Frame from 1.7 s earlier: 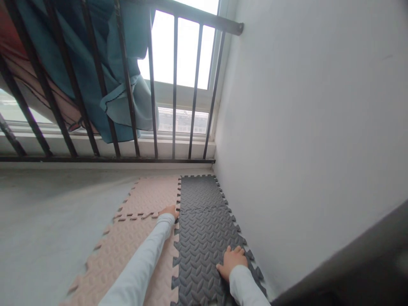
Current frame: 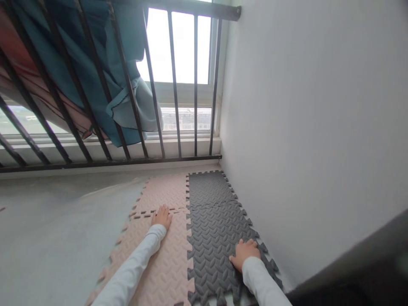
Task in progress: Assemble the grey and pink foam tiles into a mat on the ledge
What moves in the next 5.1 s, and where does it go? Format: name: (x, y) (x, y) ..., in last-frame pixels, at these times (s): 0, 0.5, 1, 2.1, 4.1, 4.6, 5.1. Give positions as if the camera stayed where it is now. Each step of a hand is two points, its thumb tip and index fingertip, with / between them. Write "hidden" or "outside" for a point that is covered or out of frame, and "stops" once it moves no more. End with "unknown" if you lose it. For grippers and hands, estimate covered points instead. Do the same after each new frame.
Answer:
left hand: (169, 214)/(168, 207) (172, 218)/(170, 212) (160, 220)/(152, 212) (154, 242)/(147, 220) (146, 240)/(147, 224) (154, 242)/(147, 221) (155, 234)/(146, 217)
right hand: (232, 258)/(242, 240) (233, 257)/(243, 241) (233, 257)/(242, 241) (181, 200)/(187, 190) (181, 180)/(186, 175) (184, 215)/(188, 203) (212, 305)/(214, 266)

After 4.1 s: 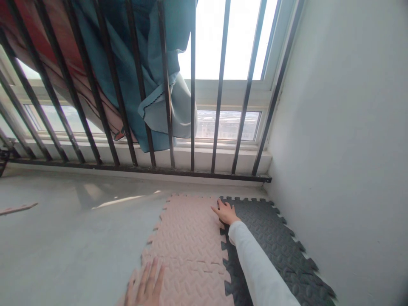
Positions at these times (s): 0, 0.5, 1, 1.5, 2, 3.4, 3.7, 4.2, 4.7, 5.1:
pink foam tile: (182, 286) (182, 286) (182, 286) (182, 286) (182, 286) (182, 286) (182, 286) outside outside (149, 296)
left hand: (158, 302)/(162, 268) outside/(162, 264) (171, 295)/(163, 256) outside outside outside outside outside outside outside
right hand: (212, 206)/(217, 199) (219, 280)/(223, 252) outside outside unknown

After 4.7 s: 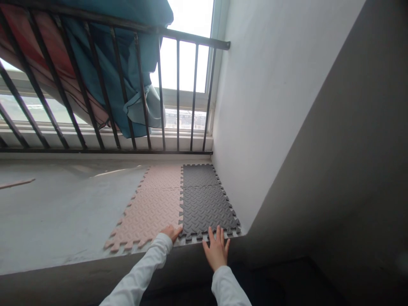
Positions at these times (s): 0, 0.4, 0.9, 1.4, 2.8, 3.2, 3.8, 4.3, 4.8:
pink foam tile: (163, 176) (163, 176) (163, 176) (173, 165) (148, 225) (146, 226) (148, 229) stops
pink foam tile: (149, 215) (143, 207) (126, 195) (144, 173) hidden hidden (86, 174) (147, 225) (147, 229)
left hand: (175, 233)/(181, 229) (169, 208)/(176, 203) (157, 180)/(160, 179) (136, 156)/(136, 153) unknown
right hand: (205, 239)/(209, 228) (207, 238)/(210, 227) (207, 238)/(210, 227) (206, 235)/(209, 226) (160, 258)/(164, 267) (162, 260)/(162, 268) (170, 252)/(169, 262) (172, 255)/(173, 262) (173, 259)/(174, 259)

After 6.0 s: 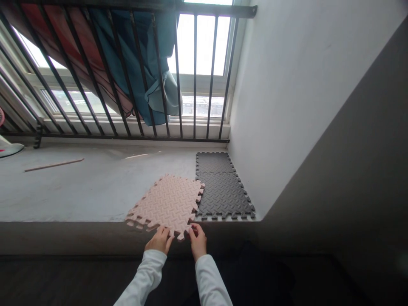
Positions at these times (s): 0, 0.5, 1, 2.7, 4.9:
pink foam tile: (166, 207) (166, 207) (166, 206) (126, 210) hidden
pink foam tile: (167, 204) (166, 205) (166, 204) (126, 207) (149, 185)
grey foam tile: (214, 162) (214, 162) (214, 162) (214, 162) (221, 149)
left hand: (169, 234)/(170, 231) (171, 236)/(169, 235) (173, 233)/(171, 235) (139, 227)/(134, 233) (208, 150)/(207, 147)
right hand: (189, 228)/(189, 225) (189, 229)/(189, 225) (189, 228)/(188, 226) (192, 231)/(190, 229) (224, 215)/(233, 209)

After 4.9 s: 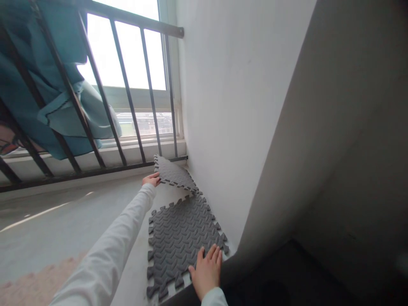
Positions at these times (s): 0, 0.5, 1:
grey foam tile: (174, 174) (123, 169) hidden
left hand: (160, 177)/(159, 173) (67, 188)/(65, 180) unknown

